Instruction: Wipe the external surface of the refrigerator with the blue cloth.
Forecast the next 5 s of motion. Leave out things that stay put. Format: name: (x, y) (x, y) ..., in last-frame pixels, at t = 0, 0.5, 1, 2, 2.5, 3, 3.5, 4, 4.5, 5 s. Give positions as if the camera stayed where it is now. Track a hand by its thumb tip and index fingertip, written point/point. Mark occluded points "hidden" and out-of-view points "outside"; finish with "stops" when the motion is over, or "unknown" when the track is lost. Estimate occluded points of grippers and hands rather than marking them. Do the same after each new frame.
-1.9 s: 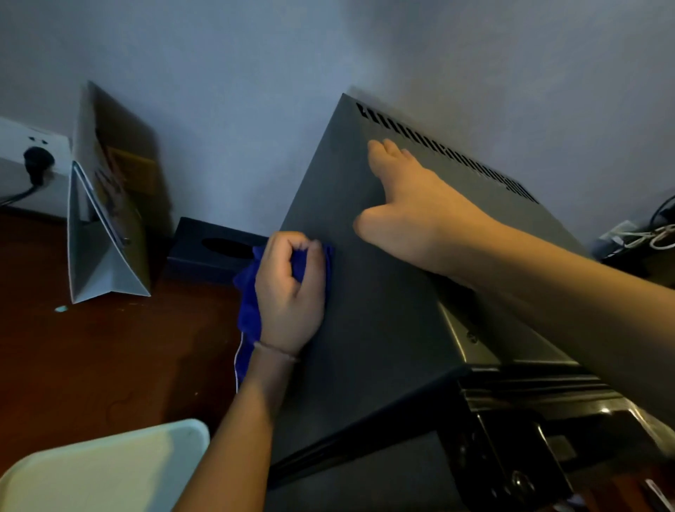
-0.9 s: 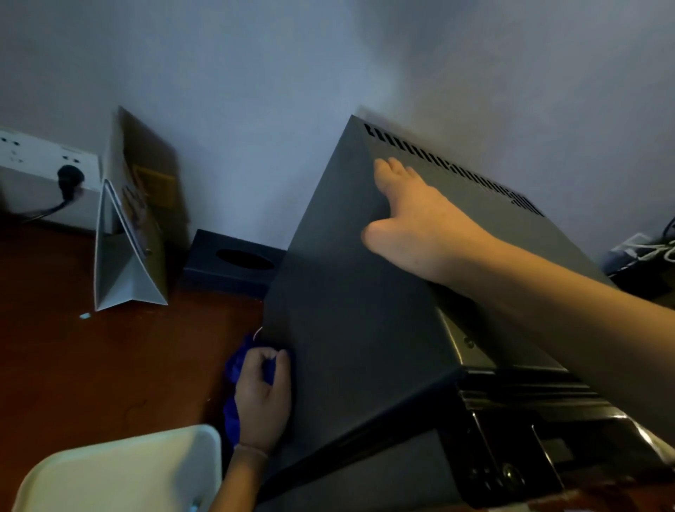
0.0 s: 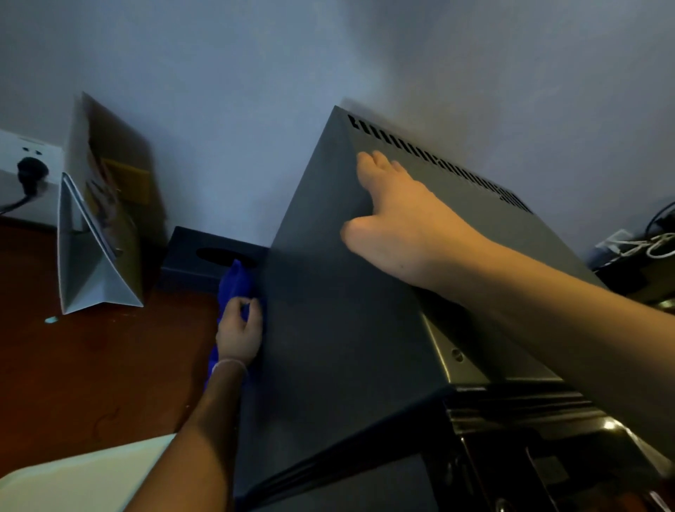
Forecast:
blue cloth: (232, 296) (214, 387) (331, 469) outside outside outside outside outside outside outside
left hand: (257, 302)/(258, 312) (250, 385)/(254, 396) (379, 408)/(373, 420) (288, 478)/(292, 490) (255, 498)/(268, 506) (356, 430)/(375, 460) (249, 492)/(255, 493) (427, 406)/(462, 466) (272, 483)/(276, 490) (357, 451)/(377, 487)
right hand: (355, 225)/(361, 149) (351, 217)/(360, 154) (376, 262)/(372, 226) (539, 461)/(476, 328) (538, 474)/(478, 329) (538, 465)/(486, 328) (551, 469)/(487, 334) (552, 461)/(493, 330) (543, 458)/(487, 332) (541, 454)/(489, 332)

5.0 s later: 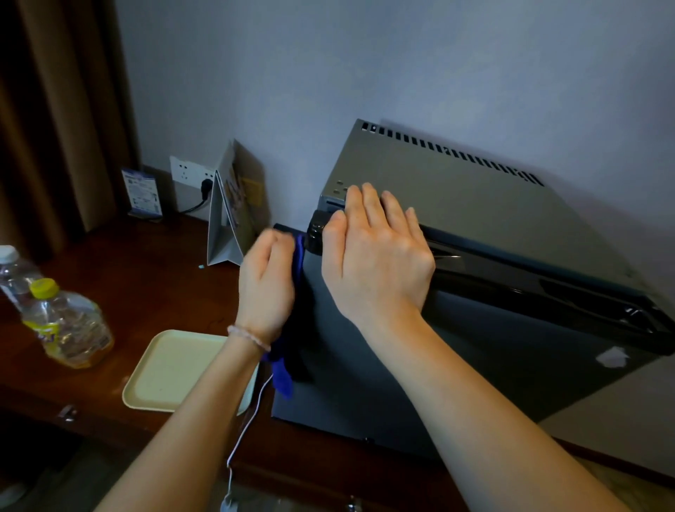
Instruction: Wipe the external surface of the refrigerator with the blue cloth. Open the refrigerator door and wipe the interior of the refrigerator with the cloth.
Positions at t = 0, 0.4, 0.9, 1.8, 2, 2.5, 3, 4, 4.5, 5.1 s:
blue cloth: (289, 333) (284, 347) (270, 419) outside outside outside outside outside (379, 372) (344, 356)
mini refrigerator door: (448, 348) (448, 348) (457, 362) (431, 489) outside outside outside (497, 446) stops
left hand: (289, 235)/(298, 257) (289, 249)/(297, 268) (271, 322)/(276, 342) (307, 403)/(293, 430) (367, 468)/(342, 496) outside outside (454, 441)/(430, 456) (437, 347)/(419, 343) (359, 362)/(347, 337)
right hand: (346, 210)/(364, 188) (344, 211)/(362, 190) (340, 216)/(364, 193) (308, 445)/outside outside unknown

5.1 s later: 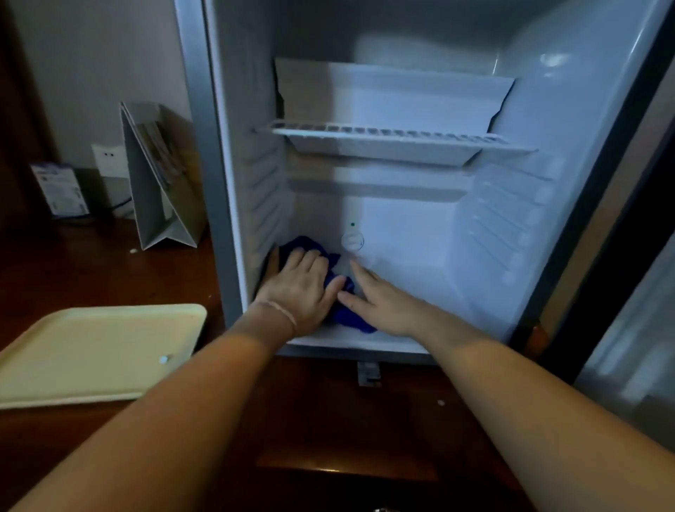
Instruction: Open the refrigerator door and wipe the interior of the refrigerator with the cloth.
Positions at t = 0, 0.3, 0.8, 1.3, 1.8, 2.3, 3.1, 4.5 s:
blue cloth: (322, 283) (303, 291) (292, 287) (296, 283) (303, 288) (296, 286) (298, 321) (310, 269)
left hand: (342, 278)/(322, 263) (310, 294)/(290, 233) (285, 287)/(186, 214) (266, 276)/(241, 235) (260, 270)/(243, 235) (256, 270)/(244, 237) (256, 272)/(241, 234) (261, 278)/(241, 234)
right hand: (336, 293)/(351, 254) (293, 312)/(296, 252) (292, 305)/(300, 254) (298, 291)/(295, 278) (276, 270)/(282, 274) (269, 300)/(280, 276) (278, 329)/(291, 321) (293, 270)/(307, 268)

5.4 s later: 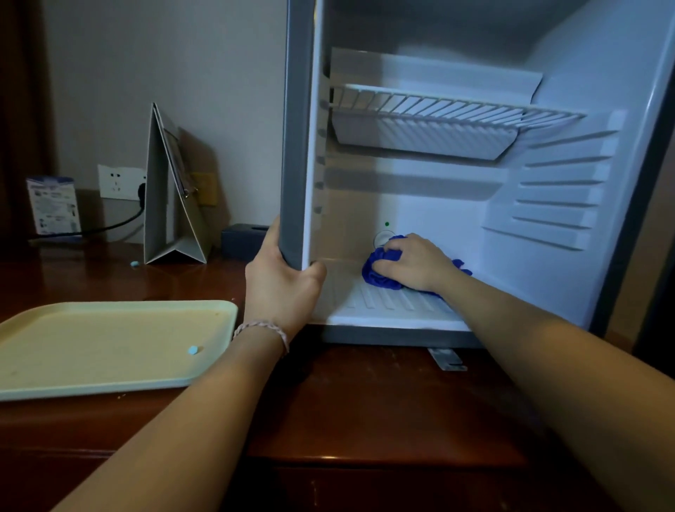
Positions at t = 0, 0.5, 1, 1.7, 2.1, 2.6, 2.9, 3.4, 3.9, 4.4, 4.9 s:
blue cloth: (388, 268) (430, 296) (427, 265) (476, 295) (447, 270) (492, 302) (473, 288) (446, 269) (432, 208) (374, 208) (385, 216)
left hand: (318, 260)/(295, 217) (322, 254)/(296, 217) (314, 244)/(301, 221) (314, 246)/(306, 233) (314, 246)/(304, 227) (313, 247)/(300, 231) (315, 244)/(303, 229) (319, 243)/(302, 218) (315, 237)/(298, 191) (316, 238)/(294, 192) (314, 239)/(299, 203)
right hand: (372, 264)/(381, 274) (409, 300)/(418, 296) (410, 263)/(416, 261) (459, 290)/(467, 292) (438, 266)/(444, 267) (473, 297)/(480, 293) (458, 283)/(465, 284) (421, 269)/(439, 266) (410, 199)/(419, 185) (336, 156)/(342, 146) (352, 185)/(345, 152)

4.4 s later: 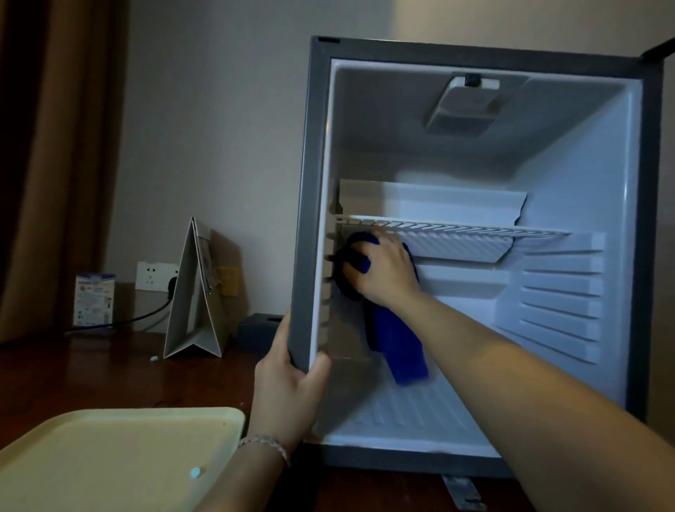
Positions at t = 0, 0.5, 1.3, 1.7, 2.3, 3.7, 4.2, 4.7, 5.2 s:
blue cloth: (382, 311) (393, 318) (422, 302) (396, 317) (477, 314) (471, 313) (386, 313) (477, 318) (377, 324)
left hand: (324, 350)/(305, 305) (322, 350)/(309, 315) (322, 350)/(311, 317) (324, 349)/(312, 323) (320, 351)/(314, 322) (325, 350)/(312, 315) (322, 353)/(315, 319) (323, 350)/(310, 313) (324, 352)/(306, 312)
right hand: (345, 266)/(350, 254) (361, 290)/(354, 259) (386, 274)/(392, 264) (355, 268)/(362, 251) (444, 275)/(450, 263) (436, 276)/(445, 266) (361, 276)/(363, 255) (439, 279)/(447, 264) (344, 306)/(347, 285)

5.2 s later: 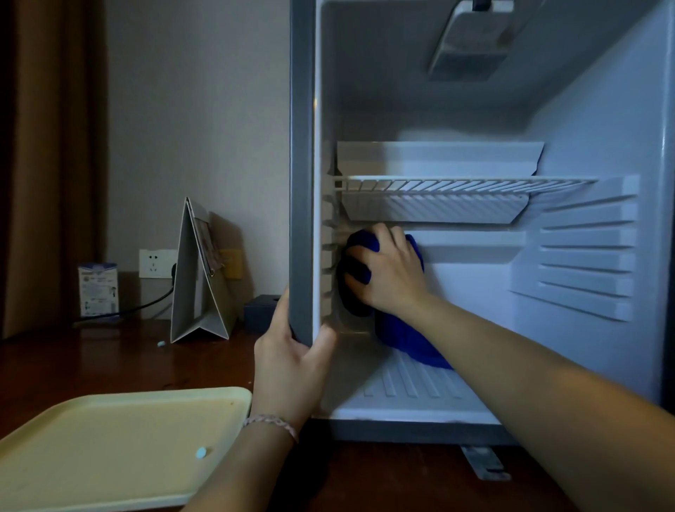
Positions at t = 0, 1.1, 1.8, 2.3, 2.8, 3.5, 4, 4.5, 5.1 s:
blue cloth: (385, 296) (393, 287) (423, 289) (484, 293) (429, 292) (480, 297) (414, 295) (479, 299) (455, 321)
left hand: (329, 324)/(307, 284) (328, 322)/(314, 291) (329, 324)/(319, 295) (329, 322)/(324, 296) (327, 324)/(318, 298) (325, 323)/(314, 293) (331, 321)/(329, 298) (324, 323)/(315, 295) (327, 321)/(325, 301)
right hand: (349, 278)/(352, 256) (352, 273)/(365, 217) (382, 262)/(395, 228) (446, 262)/(468, 235) (389, 260)/(404, 234) (448, 260)/(469, 237) (386, 262)/(390, 232) (458, 266)/(481, 249) (409, 339)/(437, 298)

